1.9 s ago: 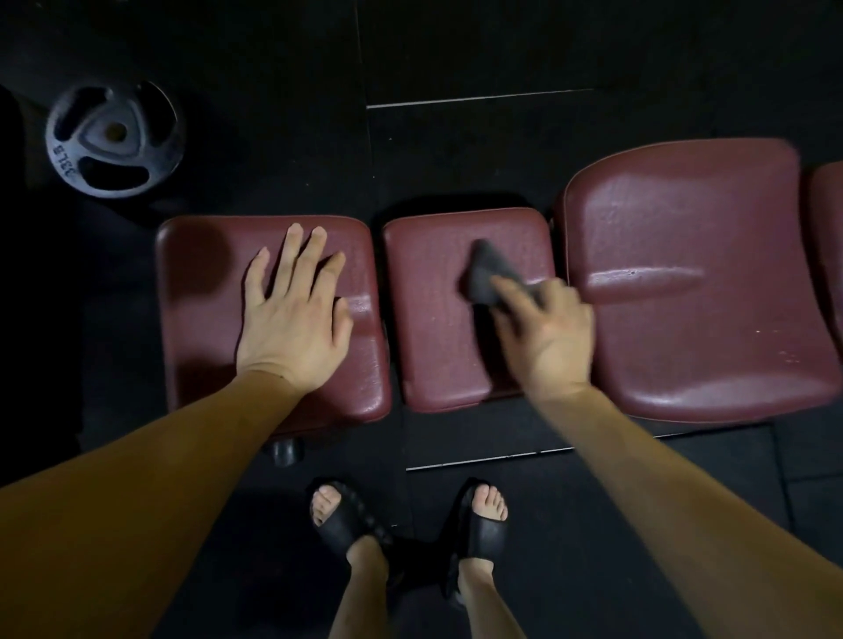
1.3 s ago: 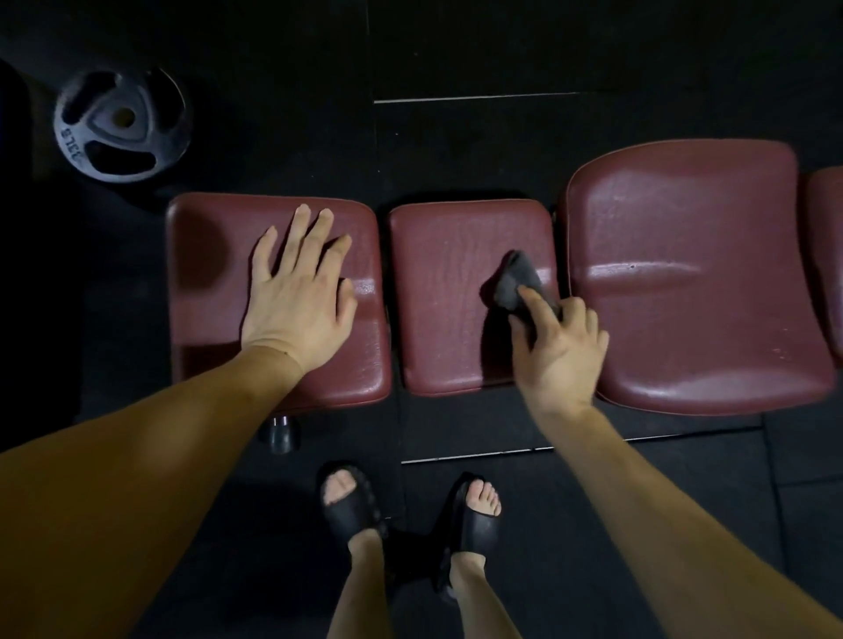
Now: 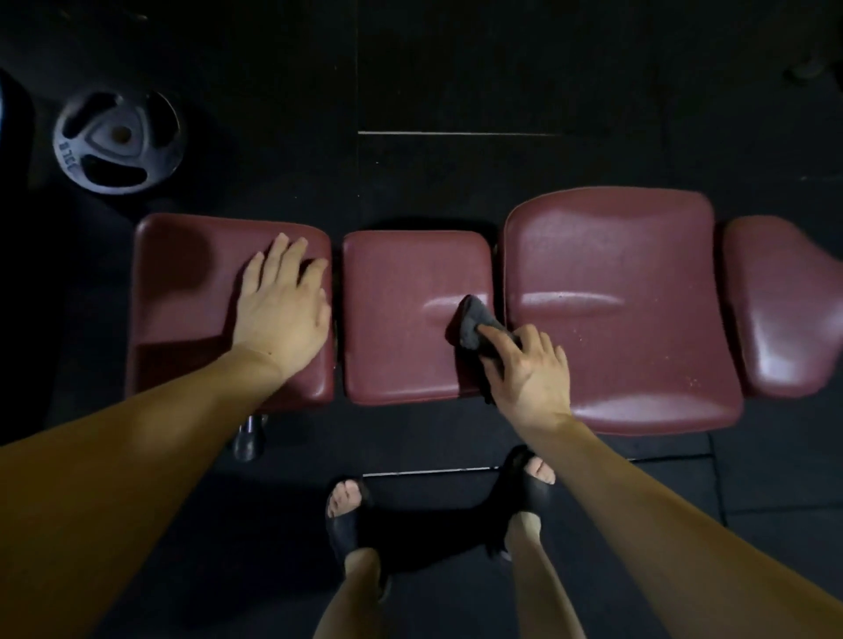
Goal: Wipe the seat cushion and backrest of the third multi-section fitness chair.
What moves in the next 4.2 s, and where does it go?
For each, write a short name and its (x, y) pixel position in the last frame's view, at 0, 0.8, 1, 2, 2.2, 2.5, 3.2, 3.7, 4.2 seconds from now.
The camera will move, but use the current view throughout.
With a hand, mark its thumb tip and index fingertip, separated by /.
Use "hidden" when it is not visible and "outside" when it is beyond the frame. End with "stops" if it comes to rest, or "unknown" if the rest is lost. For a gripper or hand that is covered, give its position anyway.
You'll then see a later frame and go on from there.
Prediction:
dark gray towel: (479, 327) (553, 217) (638, 193) (533, 246) (531, 302) (511, 266) (529, 350) (517, 345) (511, 364)
left hand: (318, 291)/(315, 258) (483, 263)/(478, 227) (483, 265)/(476, 227) (484, 268)/(476, 226) (464, 310)/(461, 270) (468, 331)/(463, 291) (469, 328)/(460, 292) (469, 331)/(462, 293) (463, 354)/(468, 311)
right hand: (491, 358)/(492, 327) (571, 241)/(563, 211) (639, 214)/(648, 195) (547, 257)/(546, 236) (549, 310)/(542, 287) (529, 274)/(522, 252) (542, 364)/(532, 347) (529, 353)/(526, 336) (523, 380)/(525, 365)

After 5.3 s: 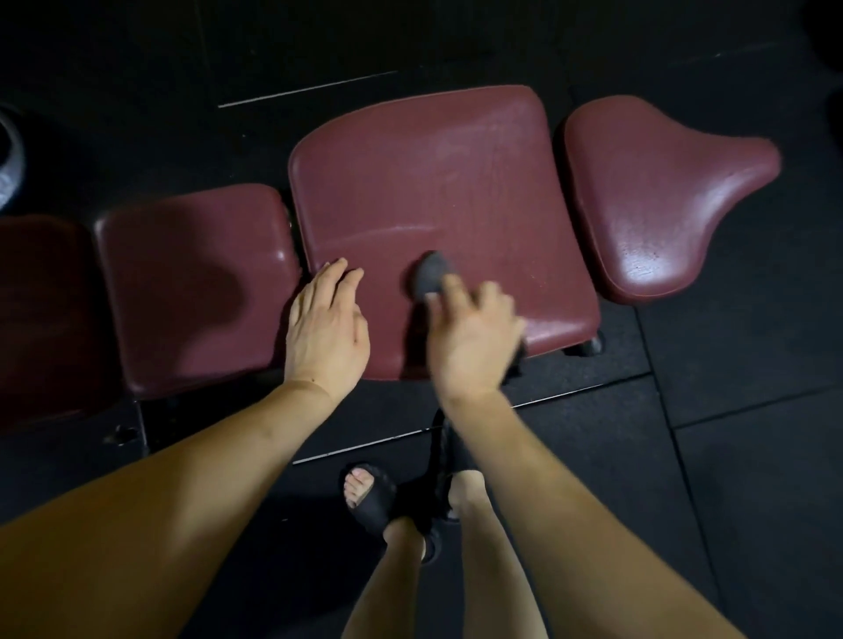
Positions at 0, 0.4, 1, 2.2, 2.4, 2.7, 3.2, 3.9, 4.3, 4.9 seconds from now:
dark gray towel: (432, 278) (567, 271) (580, 253) (463, 196) (387, 219) (505, 179) (513, 147) (353, 104) (546, 91) (385, 122)
left hand: (348, 311)/(353, 270) (385, 296)/(389, 257) (393, 298)/(387, 261) (378, 289)/(374, 258) (360, 282)/(355, 247) (344, 264)/(342, 230) (324, 228)/(324, 188) (336, 194)/(327, 145) (342, 193)/(329, 145) (323, 210)/(319, 164)
right hand: (442, 295)/(456, 284) (578, 275)/(588, 268) (588, 258)/(598, 252) (466, 207)/(478, 202) (404, 230)/(409, 211) (498, 185)/(516, 181) (517, 153)/(537, 148) (363, 120)/(373, 107) (553, 90)/(561, 98) (396, 136)/(406, 121)

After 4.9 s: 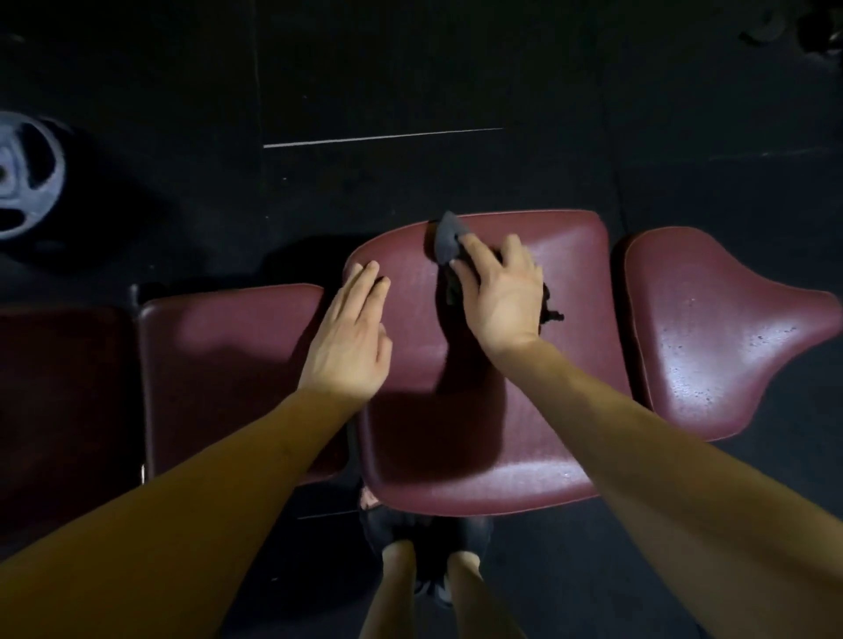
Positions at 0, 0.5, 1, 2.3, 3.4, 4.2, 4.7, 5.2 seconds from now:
dark gray towel: (452, 242) (371, 317) (354, 413) (496, 467) (710, 430) (641, 291) (641, 245) (632, 291)
left hand: (377, 326)/(378, 277) (312, 403)/(324, 355) (281, 442)/(290, 389) (386, 514)/(384, 456) (621, 479)/(625, 426) (597, 357)/(596, 311) (601, 366)/(595, 317) (597, 368)/(592, 320)
right hand: (462, 260)/(472, 242) (384, 315)/(385, 294) (372, 424)/(370, 398) (501, 485)/(510, 458) (727, 430)/(718, 409) (664, 297)/(658, 282) (659, 246)/(656, 231) (648, 281)/(646, 266)

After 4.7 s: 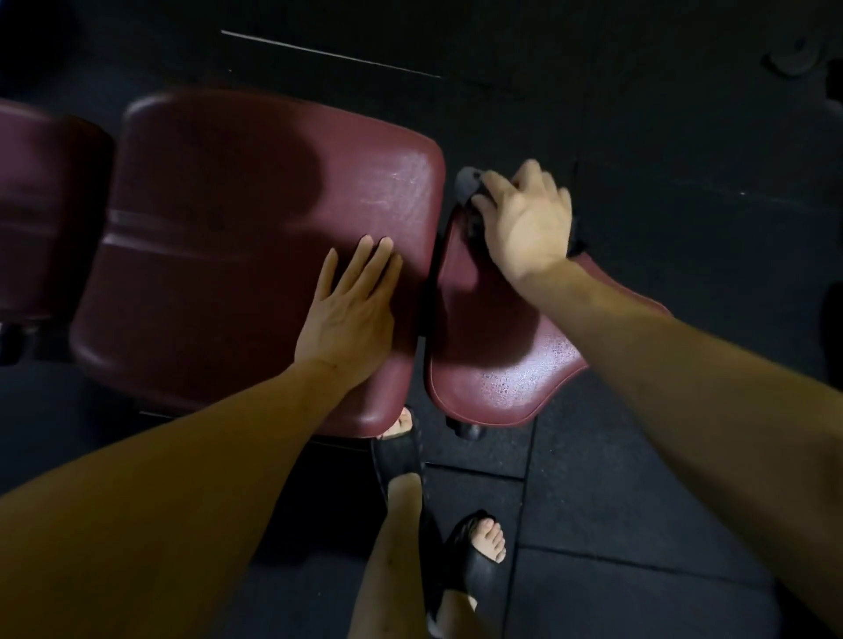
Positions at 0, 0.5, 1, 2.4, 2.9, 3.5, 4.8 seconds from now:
dark gray towel: (472, 192) (442, 236) (450, 333) (503, 188) (495, 173) (533, 230) (585, 256)
left hand: (379, 305)/(389, 251) (374, 307)/(385, 254) (365, 345)/(372, 297) (393, 258)/(400, 203) (395, 259)/(400, 205) (406, 265)/(409, 219) (462, 324)/(472, 277)
right hand: (483, 196)/(495, 183) (455, 228)/(465, 214) (467, 329)/(469, 308) (519, 193)/(530, 180) (504, 185)/(517, 180) (548, 244)/(557, 229) (593, 265)/(600, 261)

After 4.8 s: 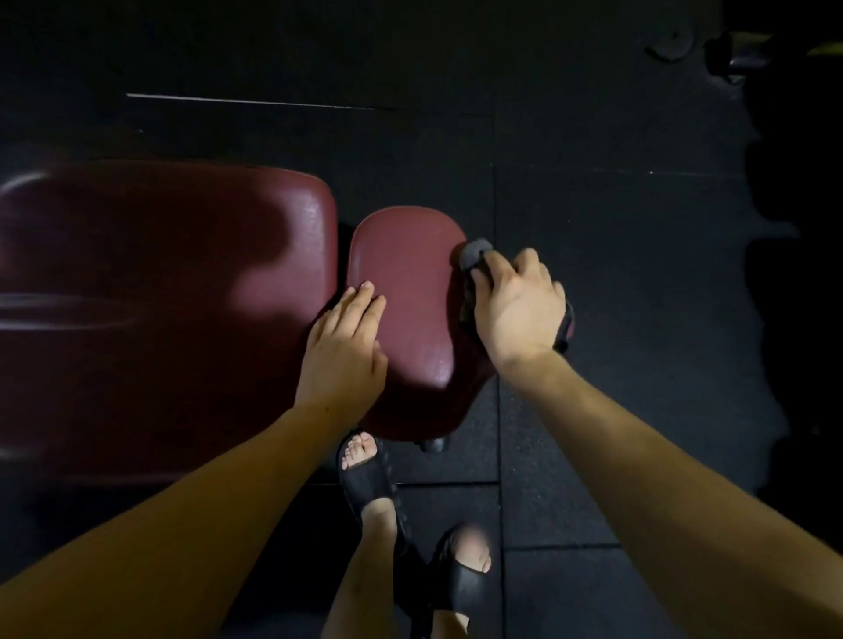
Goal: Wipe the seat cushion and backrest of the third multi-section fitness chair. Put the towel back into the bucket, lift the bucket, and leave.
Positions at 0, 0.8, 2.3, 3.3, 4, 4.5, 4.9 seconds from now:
dark gray towel: (476, 262) (378, 205) (405, 336) (270, 203) (274, 554) hidden hidden
left hand: (371, 347)/(375, 300) (316, 364)/(327, 324) (327, 435)/(328, 390) (180, 366)/(193, 326) outside/(129, 561) unknown
right hand: (482, 270)/(492, 265) (381, 212)/(396, 206) (415, 350)/(427, 329) (278, 214)/(287, 197) (255, 576)/(258, 529) unknown

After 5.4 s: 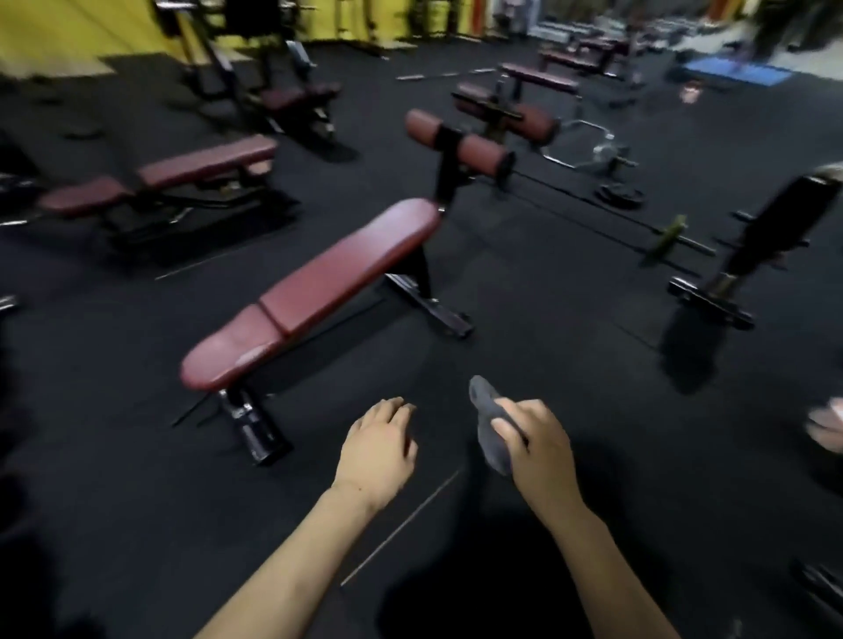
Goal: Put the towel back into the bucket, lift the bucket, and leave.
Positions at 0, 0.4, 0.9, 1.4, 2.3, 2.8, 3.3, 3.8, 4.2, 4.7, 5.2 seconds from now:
dark gray towel: (490, 424) (278, 356) (80, 306) outside outside outside outside outside outside outside (47, 15)
left hand: (408, 433)/(412, 402) (217, 406)/(216, 385) (14, 396)/(4, 378) outside outside outside outside outside outside outside (44, 7)/(46, 9)
right hand: (503, 418)/(495, 407) (283, 348)/(276, 339) (87, 301)/(75, 292) outside outside outside outside outside outside outside (49, 23)/(53, 13)

